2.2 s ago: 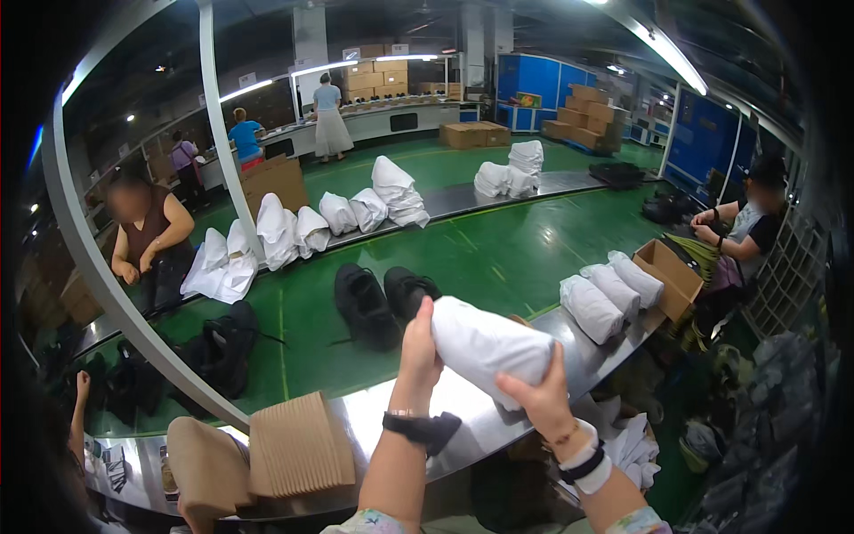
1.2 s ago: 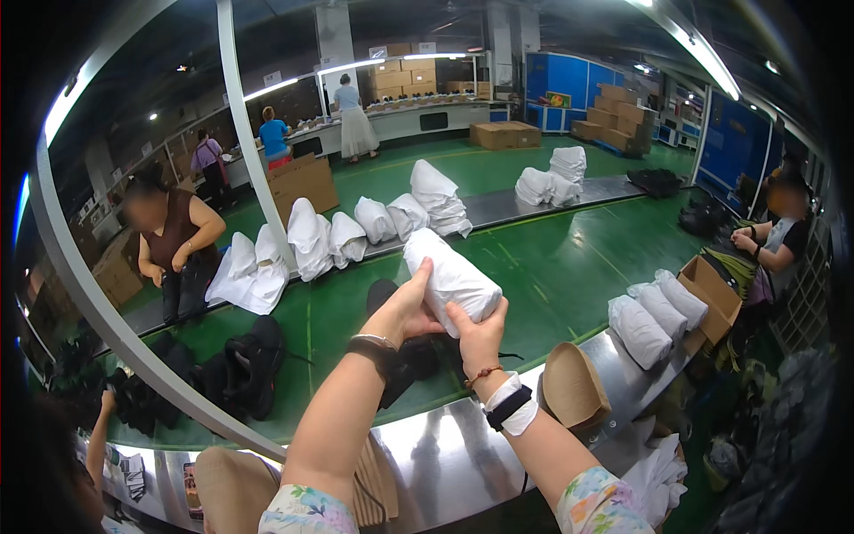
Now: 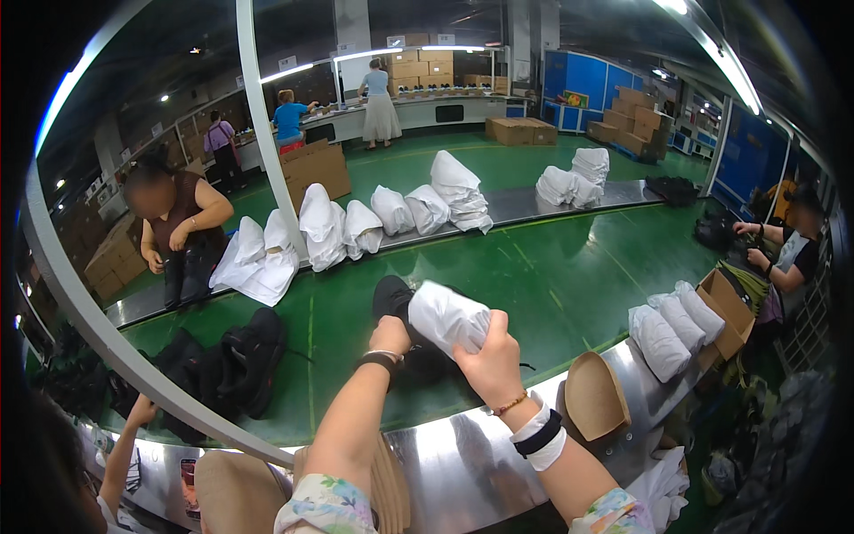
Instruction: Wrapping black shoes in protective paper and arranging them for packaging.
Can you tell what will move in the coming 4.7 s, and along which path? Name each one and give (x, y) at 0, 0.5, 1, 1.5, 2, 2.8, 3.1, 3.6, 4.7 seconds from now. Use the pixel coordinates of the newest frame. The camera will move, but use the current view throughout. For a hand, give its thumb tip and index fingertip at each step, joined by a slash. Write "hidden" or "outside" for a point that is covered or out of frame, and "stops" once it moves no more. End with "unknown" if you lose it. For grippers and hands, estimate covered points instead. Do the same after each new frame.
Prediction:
white paper-wrapped shoe insert: (448, 318) (413, 315) (403, 316) (402, 317) hidden hidden hidden hidden hidden
brown cardboard shoe insert: (595, 395) (595, 395) (595, 395) (595, 395) (595, 395) (595, 395) (592, 392) (582, 378) (505, 439)
left hand: (399, 334)/(390, 327) (394, 302)/(390, 318) (397, 304)/(401, 295) (395, 301)/(397, 295) (387, 296)/(385, 301) (592, 275)/(568, 251) (593, 367)/(577, 363) (597, 373)/(596, 379) (504, 426)/(518, 422)
right hand: (461, 342)/(486, 318) (421, 324)/(434, 307) (401, 338)/(418, 313) (396, 342)/(398, 341) (381, 329)/(380, 325) (653, 441)/(650, 436) (636, 451)/(636, 444) (605, 399)/(607, 381) (666, 389)/(667, 369)

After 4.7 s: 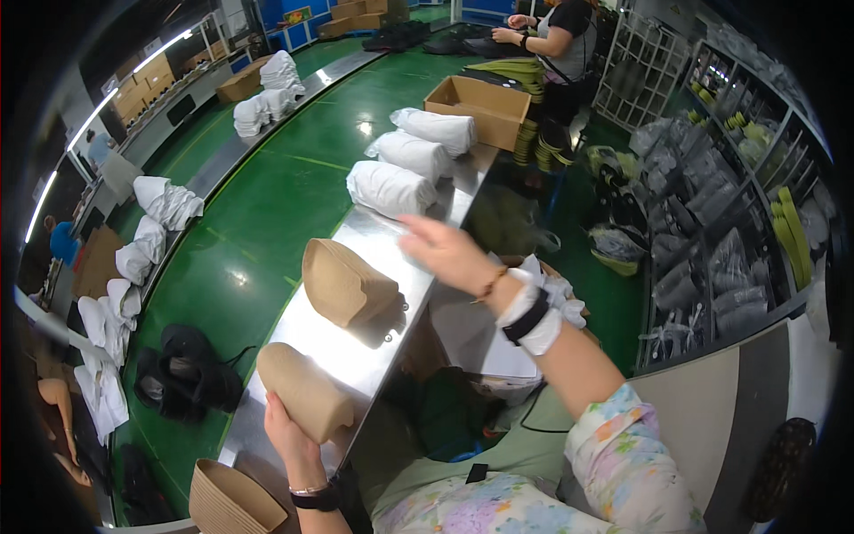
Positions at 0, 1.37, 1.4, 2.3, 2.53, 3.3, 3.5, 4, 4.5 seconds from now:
brown cardboard shoe insert: (304, 390) (302, 408) (302, 408) hidden hidden hidden hidden hidden hidden
white wrapping paper sheet: (478, 334) (481, 337) (481, 342) (341, 458) (330, 441) (324, 402) (337, 381) (341, 386) (338, 394)
left hand: (269, 391)/(284, 376) (463, 391)/(467, 403) (464, 387)/(468, 395) (276, 382)/(289, 383) (265, 357)/(279, 354) (318, 445)/(295, 418) (314, 395)/(301, 381) (331, 411)/(298, 385) (328, 414)/(335, 406)
right hand: (405, 242)/(402, 217) (503, 393)/(506, 396) (501, 403)/(505, 406) (352, 420)/(317, 388) (321, 406)/(293, 388) (318, 415)/(306, 385) (323, 407)/(314, 380) (330, 383)/(333, 357) (358, 334)/(352, 341)

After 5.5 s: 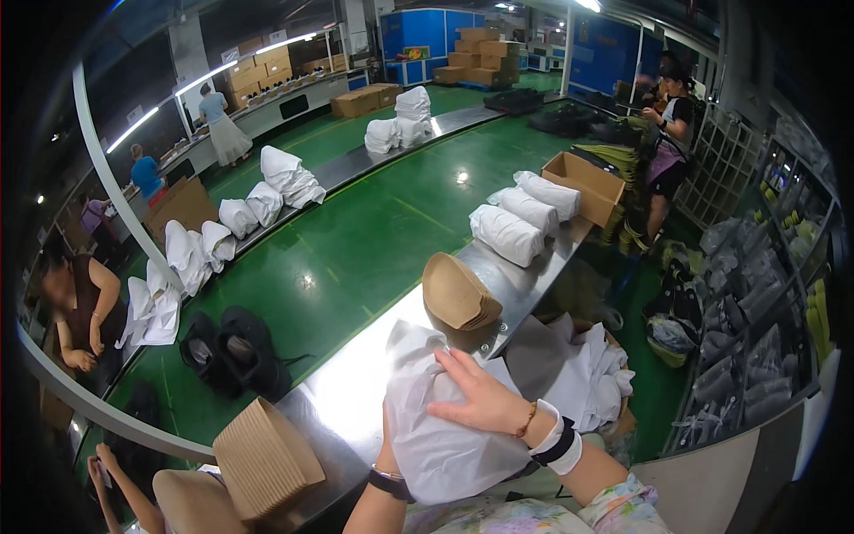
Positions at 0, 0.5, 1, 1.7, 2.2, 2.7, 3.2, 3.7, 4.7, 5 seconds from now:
brown cardboard shoe insert: hidden hidden hidden hidden hidden (414, 332) (420, 352) (446, 358) hidden hidden
white wrapping paper sheet: (443, 421) (420, 390) (424, 399) (453, 346) (430, 385) (437, 408) (446, 423) (448, 426) (440, 409) (459, 401)
left hand: (403, 382)/(424, 367) (413, 385)/(413, 366) (401, 395)/(420, 379) (438, 439)/(411, 393) (400, 389)/(412, 363) (388, 387)/(412, 365) (406, 382)/(415, 368) (393, 376)/(388, 362) (377, 347)/(372, 343) (389, 338)/(387, 341)
right hand: (433, 406)/(441, 352) (429, 397)/(439, 353) (425, 410)/(441, 345) (450, 362)/(503, 296) (443, 372)/(450, 330) (451, 375)/(452, 361) (447, 390)/(452, 371) (476, 376)/(462, 377) (468, 401)/(457, 407) (461, 382)/(460, 369)

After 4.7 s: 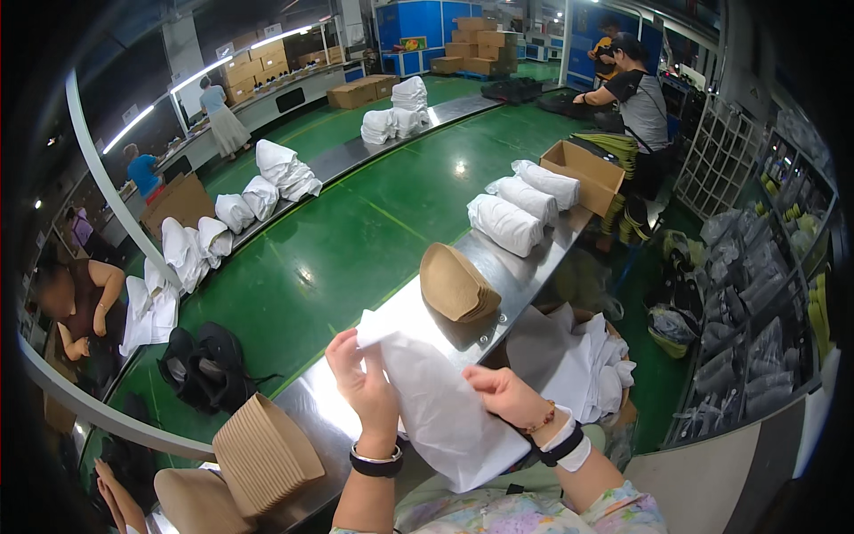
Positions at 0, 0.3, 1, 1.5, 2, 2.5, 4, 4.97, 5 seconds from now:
white wrapping paper sheet: (438, 403) (458, 394) (444, 365) (452, 416) (468, 382) (469, 379) (432, 378) (439, 397) (433, 395)
left hand: (372, 341)/(368, 337) (386, 331)/(384, 334) (410, 337)/(427, 337) (451, 384)/(428, 355) (449, 375)/(412, 345) (458, 375)/(416, 346) (407, 375)/(406, 358) (407, 383)/(426, 358) (403, 379)/(421, 357)
right hand: (466, 394)/(456, 401) (459, 375)/(457, 362) (446, 362)/(446, 356) (461, 351)/(460, 349) (479, 391)/(474, 364) (480, 404)/(478, 373) (475, 390)/(479, 363) (451, 354)/(450, 335) (451, 359)/(447, 340)

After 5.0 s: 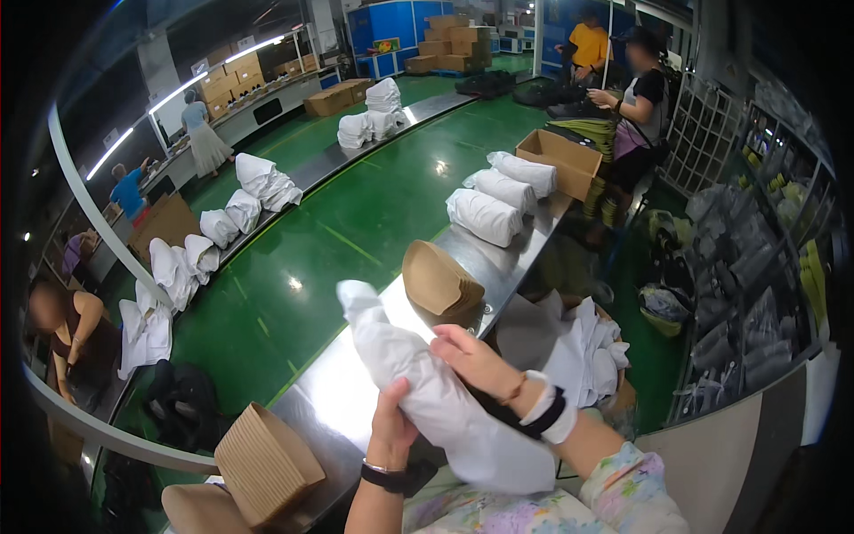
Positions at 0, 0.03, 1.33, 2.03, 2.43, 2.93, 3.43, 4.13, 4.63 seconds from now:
white wrapping paper sheet: (430, 394) (422, 392) (380, 355) (478, 355) (466, 369) (444, 365) (517, 303) (505, 193) (506, 193)
left hand: (396, 381)/(414, 356) (391, 378)/(409, 355) (366, 366)/(383, 333) (433, 352)/(422, 327) (411, 354)/(423, 341) (374, 339)/(395, 332) (419, 322)/(448, 312) (420, 338)/(413, 329) (442, 270)/(443, 278)
right hand: (437, 350)/(436, 332) (437, 355)/(433, 336) (461, 351)/(449, 345) (546, 337)/(537, 331) (523, 352)/(510, 350) (487, 376)/(479, 350) (532, 345)/(541, 310) (509, 223)/(539, 209) (493, 261)/(494, 240)

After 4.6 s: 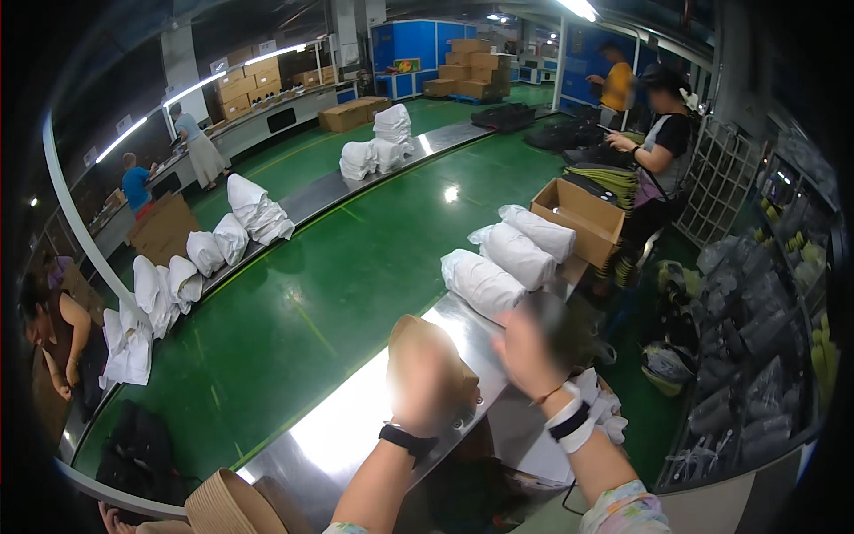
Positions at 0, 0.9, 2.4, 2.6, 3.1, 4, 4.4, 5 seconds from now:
brown cardboard shoe insert: (427, 360) (348, 404) (363, 441) (363, 441) hidden hidden hidden hidden
white wrapping paper sheet: hidden (551, 418) (532, 469) (526, 482) (415, 490) (367, 486) (355, 480) (364, 481)
left hand: (439, 343)/(440, 349) (323, 428)/(335, 415) (491, 493)/(498, 494) (489, 479)/(495, 468) (317, 479)/(363, 461) (314, 504)/(327, 484) (311, 485)/(329, 470) (292, 530)/(263, 513)
right hand: (499, 340)/(502, 316) (467, 375)/(477, 354) (551, 495)/(548, 497) outside/(539, 533) (454, 524)/(465, 479) (357, 478)/(347, 438) (360, 472)/(359, 433) (361, 467)/(357, 425)

